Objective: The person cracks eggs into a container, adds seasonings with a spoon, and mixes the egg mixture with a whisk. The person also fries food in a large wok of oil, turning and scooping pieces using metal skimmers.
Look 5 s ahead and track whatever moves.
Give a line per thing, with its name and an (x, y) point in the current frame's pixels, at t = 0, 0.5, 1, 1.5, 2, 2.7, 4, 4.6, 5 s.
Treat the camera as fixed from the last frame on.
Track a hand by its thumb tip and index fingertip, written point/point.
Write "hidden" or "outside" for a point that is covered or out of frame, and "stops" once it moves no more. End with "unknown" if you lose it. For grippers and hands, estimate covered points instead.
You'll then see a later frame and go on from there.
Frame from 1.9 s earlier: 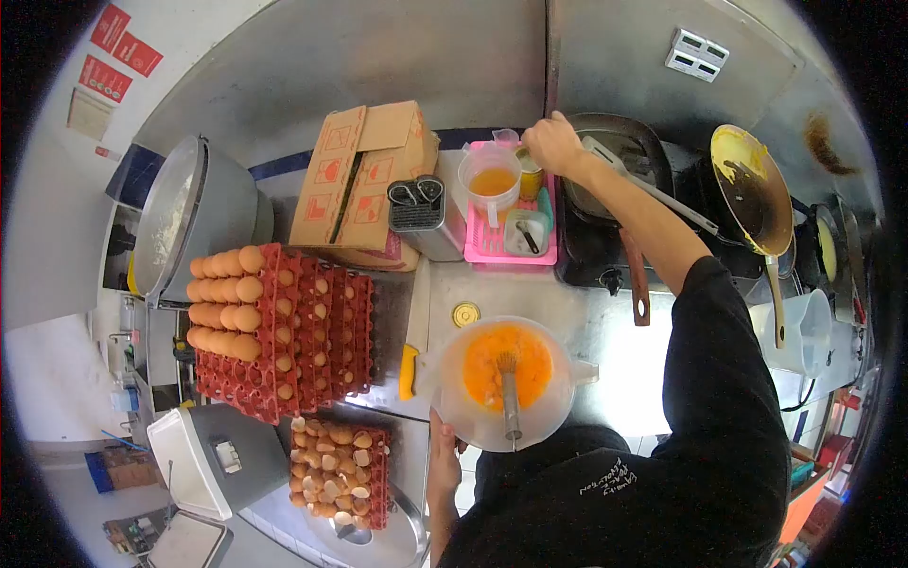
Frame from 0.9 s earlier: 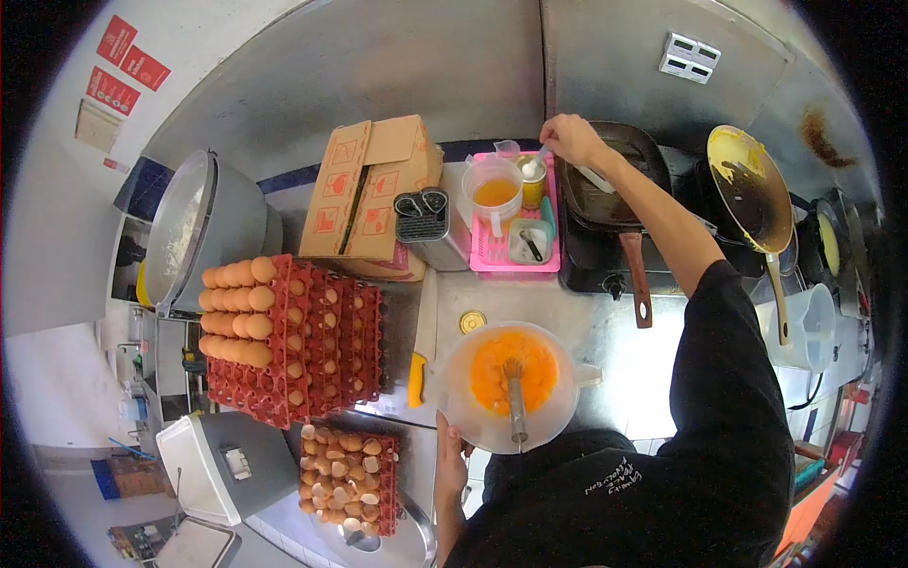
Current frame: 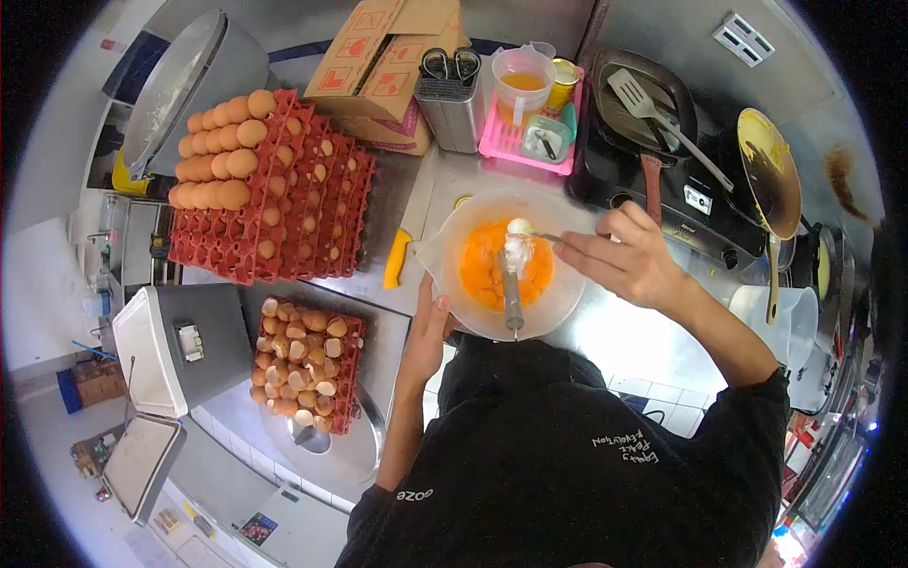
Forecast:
translucent plastic jug of eggs: (508, 264) (508, 264) (508, 264) (516, 263) (544, 230) (545, 229) (608, 305) (615, 331) (591, 325)
metal whisk: (512, 294) (512, 294) (512, 294) (512, 294) (512, 294) (512, 294) (582, 310) (596, 313) (591, 338)
small measuring spoon: (539, 233) (601, 104) (562, 62) (576, 60) (602, 118) (595, 59) hidden hidden hidden
left hand: (442, 293)/(435, 268) (445, 292)/(431, 266) (453, 306)/(443, 288) (485, 317)/(472, 294) (517, 283)/(493, 255) (519, 282)/(516, 283) (565, 292)/(564, 285) (599, 423)/(598, 403) (536, 372)/(530, 382)
right hand: (588, 268)/(570, 244) (646, 101)/(636, 96) (569, 68)/(566, 68) (594, 50)/(591, 46) (654, 113)/(641, 103) (633, 62)/(623, 57) (556, 362)/(575, 349) (626, 328)/(640, 328) (627, 374)/(634, 366)

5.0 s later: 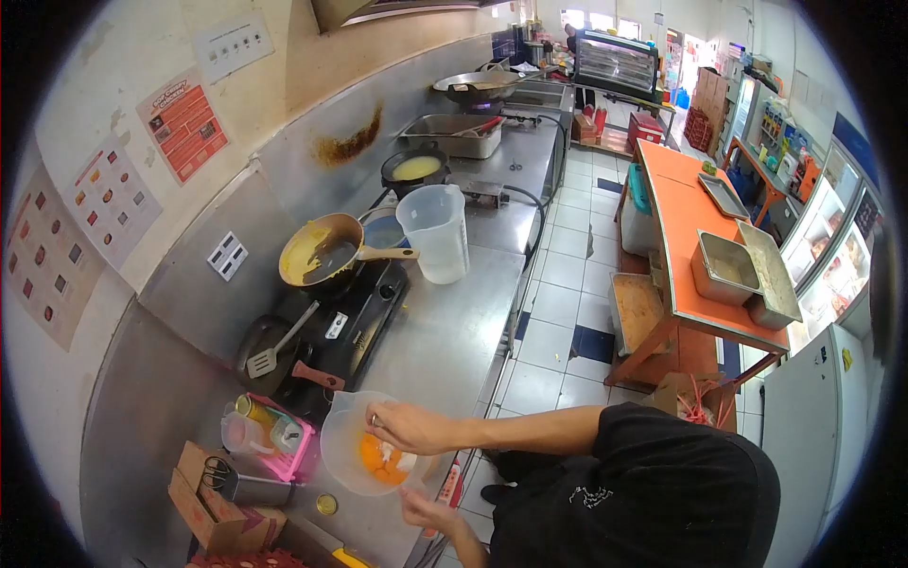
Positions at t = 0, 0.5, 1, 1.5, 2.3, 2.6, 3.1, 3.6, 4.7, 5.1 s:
translucent plastic jug of eggs: (373, 444) (400, 430) (537, 309) (607, 217) (656, 203) (650, 175) (632, 147) (608, 114) (542, 122) (519, 147)
metal whisk: (386, 444) (440, 410) (588, 255) (665, 185) (664, 179) (656, 162) (636, 120) (608, 101) (547, 94) (521, 115)
left hand: (402, 491)/(422, 494) (380, 477)/(397, 500) (517, 324)/(513, 351) (590, 197)/(587, 211) (640, 171)/(634, 177) (636, 157)/(632, 165) (616, 129)/(612, 136) (596, 105)/(592, 110) (539, 120)/(541, 123) (521, 146)/(516, 151)
right hand: (369, 432)/(375, 422) (426, 377)/(428, 392) (574, 233)/(586, 265) (656, 182)/(651, 200) (682, 188)/(676, 188) (682, 153)/(672, 157) (644, 119)/(642, 126) (611, 94)/(612, 100) (539, 92)/(538, 102) (501, 115)/(506, 127)

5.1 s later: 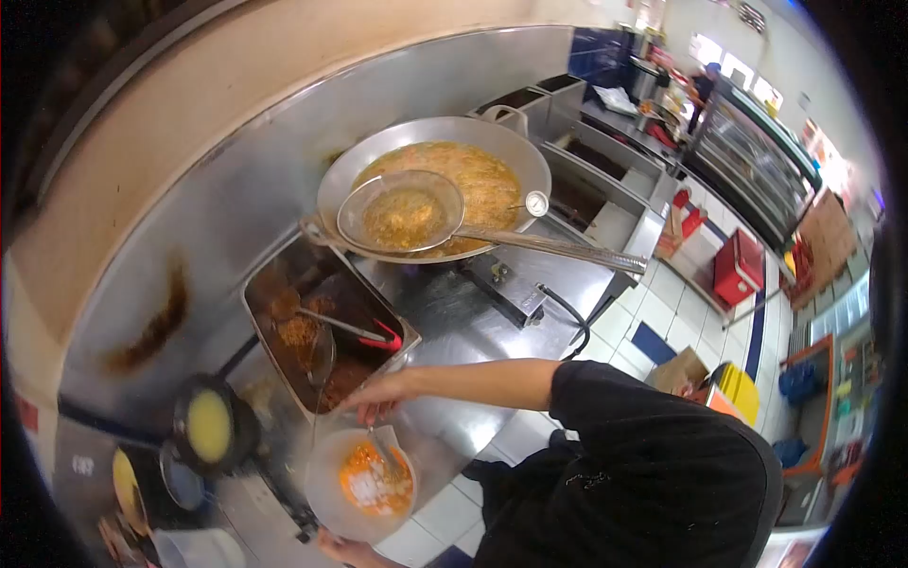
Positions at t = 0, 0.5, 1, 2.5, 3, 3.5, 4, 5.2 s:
translucent plastic jug of eggs: (363, 481) (345, 492) stops
small mesh skimmer: (321, 358) (321, 358) (317, 361) (363, 354) (323, 294) (402, 93) (476, 136) (412, 183)
large mesh skimmer with thick steel handle: (423, 217) (423, 217) (423, 217) (423, 217) (423, 217) (423, 217) (418, 207) (381, 169)
left hand: (326, 529)/(325, 519) (319, 544)/(318, 530) (317, 548)/(328, 545) (352, 510)/(304, 509) (401, 498)/(377, 494) (605, 276)/(614, 273) (574, 252)/(574, 247) (546, 248)/(552, 244)
right hand: (344, 409)/(360, 424) (304, 404)/(299, 419) (319, 418)/(325, 431) (426, 398)/(423, 391) (412, 381)/(415, 395) (507, 145)/(495, 146) (545, 133)/(542, 134) (474, 167)/(490, 168)

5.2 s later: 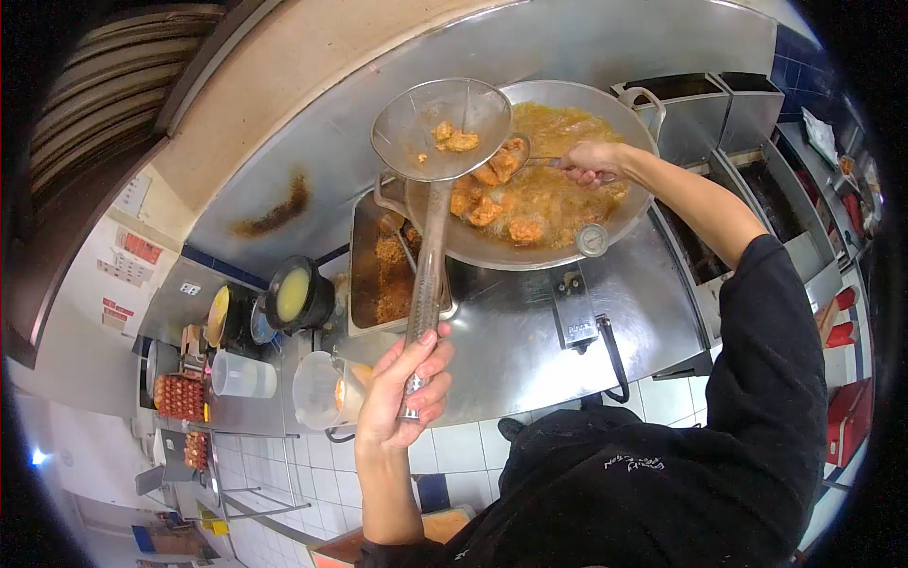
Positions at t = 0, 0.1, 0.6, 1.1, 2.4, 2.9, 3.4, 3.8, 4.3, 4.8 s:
small mesh skimmer: (514, 155) (518, 153) (537, 133) (520, 140) (552, 141) (586, 131) (549, 149) (582, 113) (535, 126) (511, 181)
large mesh skimmer with thick steel handle: (440, 149) (438, 146) (432, 150) (417, 140) (439, 177) (428, 169) (421, 181) (421, 182) (419, 182) (425, 192)
left hand: (422, 333)/(449, 329) (419, 335)/(446, 331) (408, 340)/(436, 335) (373, 345)/(406, 340) (416, 364)/(438, 362) (426, 375)/(440, 370) (425, 375)/(439, 373) (418, 376)/(433, 374) (415, 389)/(433, 386) (406, 415)/(426, 410)
right hand: (556, 165)/(571, 173) (567, 159)/(582, 166) (612, 157)/(617, 154) (630, 175)/(626, 164) (648, 169)/(653, 168) (638, 167)/(641, 173) (586, 162)/(599, 170) (628, 152)/(635, 159) (623, 163)/(625, 154) (596, 197)/(603, 203)

